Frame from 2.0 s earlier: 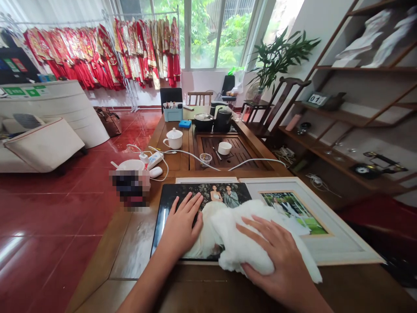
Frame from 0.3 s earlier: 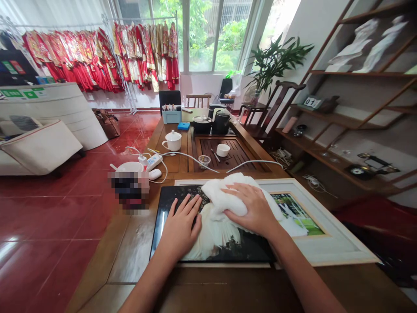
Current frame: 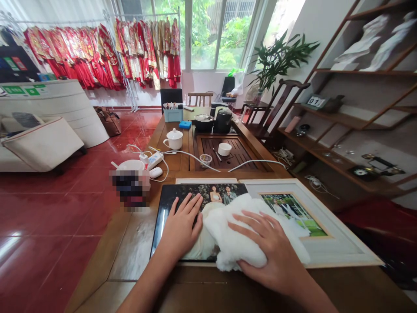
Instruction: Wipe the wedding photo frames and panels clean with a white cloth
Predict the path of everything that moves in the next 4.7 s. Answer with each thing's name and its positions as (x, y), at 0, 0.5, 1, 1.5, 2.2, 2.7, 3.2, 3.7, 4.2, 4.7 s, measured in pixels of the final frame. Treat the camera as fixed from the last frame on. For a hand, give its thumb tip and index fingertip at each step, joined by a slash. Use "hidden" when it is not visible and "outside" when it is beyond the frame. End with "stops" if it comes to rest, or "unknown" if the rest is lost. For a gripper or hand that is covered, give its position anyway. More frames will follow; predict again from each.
white cloth: (251, 231) (236, 197) (250, 235) (238, 199) (238, 198) (247, 228) (240, 198) (249, 236) (237, 198) (247, 231)
right hand: (241, 254)/(228, 225) (225, 208)/(220, 187) (243, 262)/(227, 232) (227, 213)/(221, 192) (228, 212)/(222, 191) (241, 249)/(229, 222) (228, 210)/(224, 190) (245, 261)/(230, 231) (227, 211)/(221, 191) (242, 252)/(229, 226)

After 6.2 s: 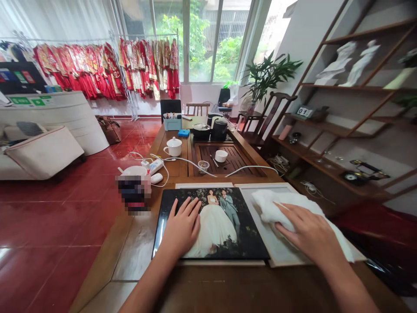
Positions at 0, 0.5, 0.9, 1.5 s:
left hand: (200, 218)/(204, 205) (173, 211)/(173, 198) (165, 211)/(165, 206) (166, 210)/(167, 206)
right hand: (278, 223)/(275, 204) (268, 224)/(269, 202) (244, 215)/(244, 204) (244, 213)/(243, 205)

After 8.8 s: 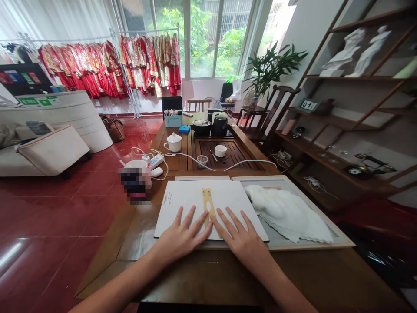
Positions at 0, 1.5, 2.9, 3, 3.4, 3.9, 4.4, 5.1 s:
white cloth: (288, 211) (288, 211) (288, 211) (288, 211) (280, 207) (247, 196) (230, 194) (236, 206)
left hand: (200, 237)/(212, 224) (201, 239)/(218, 229) (204, 238)/(209, 216) (203, 226)/(203, 206) (214, 229)/(206, 200) unknown
right hand: (226, 233)/(211, 219) (219, 241)/(213, 219) (230, 239)/(225, 213) (242, 227)/(239, 203) (264, 212)/(267, 190) (259, 213)/(255, 192) (229, 213)/(221, 192) (236, 230)/(225, 207)

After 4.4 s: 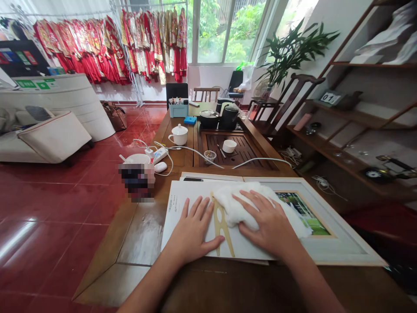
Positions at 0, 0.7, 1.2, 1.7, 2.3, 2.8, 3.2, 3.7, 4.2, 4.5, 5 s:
white cloth: (254, 207) (262, 223) (256, 203) (258, 214) (256, 200) (266, 228) (253, 197) (267, 231) (256, 199) (256, 203) (266, 228)
right hand: (243, 221)/(234, 197) (250, 241)/(239, 215) (240, 216)/(233, 193) (238, 231)/(233, 204) (237, 210)/(232, 192) (251, 246)/(239, 223) (236, 204)/(231, 188) (251, 248)/(239, 225) (237, 208)/(231, 191) (238, 216)/(232, 197) (247, 242)/(237, 219)

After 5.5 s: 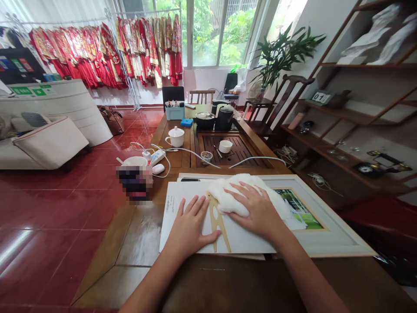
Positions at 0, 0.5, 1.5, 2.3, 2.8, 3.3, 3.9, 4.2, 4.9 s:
white cloth: (248, 198) (262, 229) (257, 223) (246, 199) (256, 219) (249, 199) (255, 217) (249, 198) (259, 225)
right hand: (230, 211)/(224, 191) (245, 251)/(232, 224) (244, 244)/(232, 220) (233, 214)/(227, 196) (242, 238)/(231, 216) (231, 212)/(226, 192) (242, 234)/(234, 212) (234, 209)/(229, 191) (244, 244)/(234, 220)

